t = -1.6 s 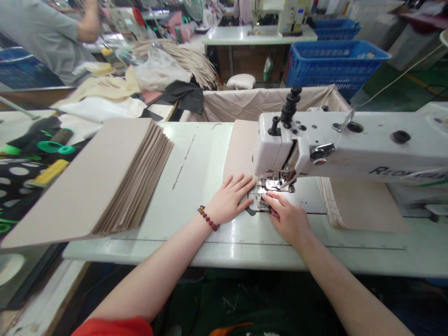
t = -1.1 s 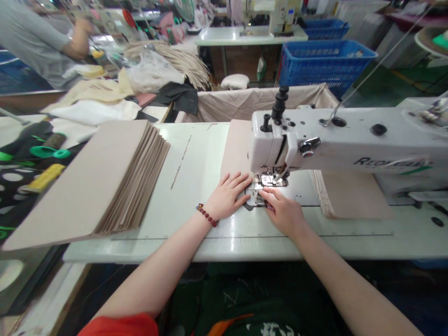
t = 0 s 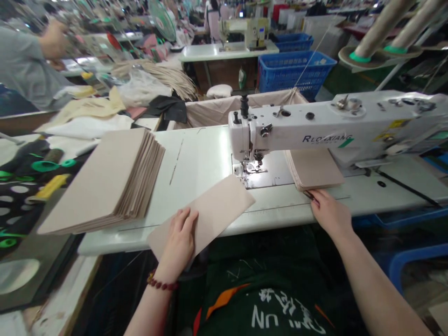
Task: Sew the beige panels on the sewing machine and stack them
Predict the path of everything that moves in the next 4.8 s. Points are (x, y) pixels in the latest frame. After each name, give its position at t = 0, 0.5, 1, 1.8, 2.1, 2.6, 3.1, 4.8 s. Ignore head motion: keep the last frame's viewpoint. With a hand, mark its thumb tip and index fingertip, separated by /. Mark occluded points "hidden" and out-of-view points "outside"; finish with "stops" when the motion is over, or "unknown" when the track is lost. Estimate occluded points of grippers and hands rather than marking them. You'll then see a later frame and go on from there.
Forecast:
beige fabric panel: (204, 217) (219, 218) (223, 216) (257, 255) (251, 273) (246, 286) (249, 285) hidden
pink thread snips: (311, 197) (301, 220) (282, 217) (284, 224) (285, 227) (280, 236) (281, 236) (283, 210)
left hand: (187, 231)/(199, 213) (260, 228)/(258, 210) (265, 215)/(268, 218) (259, 208)/(258, 215) (261, 224)/(260, 230) (265, 233)/(265, 238) (265, 233)/(266, 241) unknown
right hand: (314, 201)/(308, 191) (299, 219)/(295, 215) (281, 220)/(279, 210) (278, 206)/(277, 206) (283, 233)/(283, 233) (280, 242)/(286, 245) (283, 241)/(288, 246) (270, 212)/(267, 215)

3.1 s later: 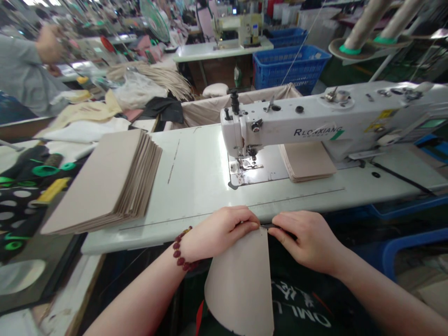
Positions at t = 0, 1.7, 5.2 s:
pink thread snips: (273, 227) (276, 203) hidden
right hand: (274, 231)/(281, 236) (263, 205)/(260, 208) outside

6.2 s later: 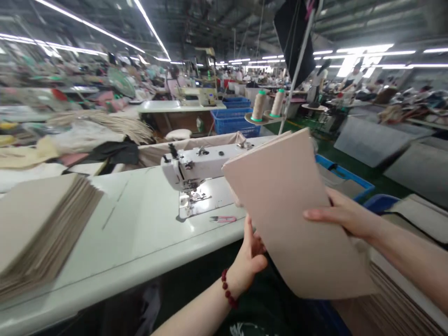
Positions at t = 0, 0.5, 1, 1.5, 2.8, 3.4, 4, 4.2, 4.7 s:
pink thread snips: (223, 219) (223, 219) (223, 219) (223, 219) (223, 219) (223, 219) (223, 219) (220, 219) (212, 219)
bundle of beige panels: (294, 215) (260, 235) (247, 219) (243, 194) (243, 186) (246, 188) (249, 192) (254, 189) (254, 189)
beige fabric panel: hidden hidden hidden hidden hidden hidden (242, 182) (227, 211) (159, 273)
left hand: (269, 254)/(253, 209) (237, 228)/(226, 216) (238, 201)/(233, 198) (235, 175)/(234, 172) (236, 178)/(237, 178) (236, 180)/(239, 180) (227, 175)/(231, 173) (215, 185)/(223, 187) (153, 241)/(147, 221)
right hand: (308, 213)/(294, 192) (270, 188)/(258, 186) (267, 198)/(258, 193) (269, 198)/(263, 195) unknown

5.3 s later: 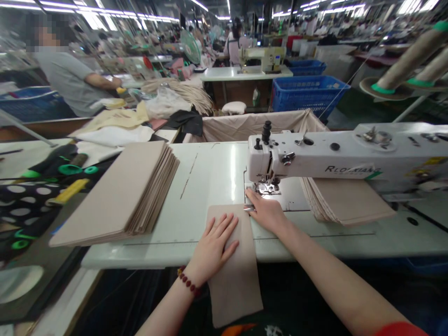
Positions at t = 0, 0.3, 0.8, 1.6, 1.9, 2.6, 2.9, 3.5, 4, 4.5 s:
pink thread snips: (251, 208) (262, 212) (265, 212) stops
beige fabric panel: (233, 261) (238, 244) (244, 237) (245, 237) (244, 235) (241, 215) (240, 203) (239, 187) (237, 175) (238, 167)
left hand: (236, 241)/(239, 219) (243, 228)/(246, 207) (250, 219)/(253, 199) (248, 217)/(252, 200) (246, 213)/(250, 199) stops
right hand: (248, 209)/(245, 190) (267, 212)/(258, 199) stops

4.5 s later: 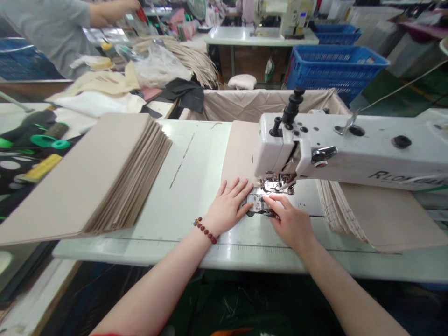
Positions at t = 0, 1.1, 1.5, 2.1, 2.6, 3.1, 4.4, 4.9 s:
pink thread snips: (272, 214) (273, 213) (273, 214) (300, 244) (319, 290) (297, 285) (310, 284) (349, 270)
beige fabric panel: (242, 157) (241, 156) (241, 156) (187, 239) (221, 242) (225, 245) (193, 253) (79, 174)
left hand: (253, 205)/(254, 185) (252, 204)/(252, 182) (253, 205)/(250, 183) (194, 246)/(202, 222) (272, 283)/(279, 258) (285, 277)/(284, 277) (174, 242)/(164, 247) (52, 166)/(41, 183)
right hand: (276, 213)/(265, 197) (275, 213)/(265, 198) (275, 214)/(266, 198) (294, 249)/(293, 243) (311, 291)/(312, 289) (295, 292)/(295, 290) (301, 287)/(301, 277) unknown

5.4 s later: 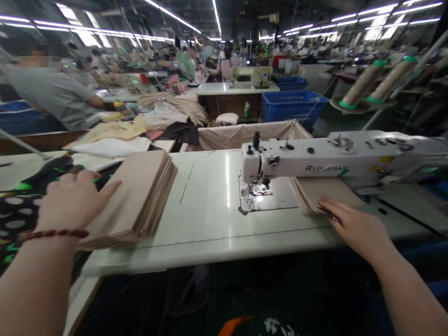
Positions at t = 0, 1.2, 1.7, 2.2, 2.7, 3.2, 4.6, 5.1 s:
pink thread snips: (332, 215) (282, 203) (259, 210) stops
beige fabric panel: (329, 191) (221, 235) (228, 234) (242, 236) (241, 236) (241, 235) (237, 218) (237, 202)
left hand: (128, 178)/(104, 179) (220, 228)/(210, 205) (230, 227)/(234, 212) (243, 220)/(245, 204) stops
right hand: (333, 216)/(321, 202) (285, 206)/(280, 200) (262, 210)/(251, 199) stops

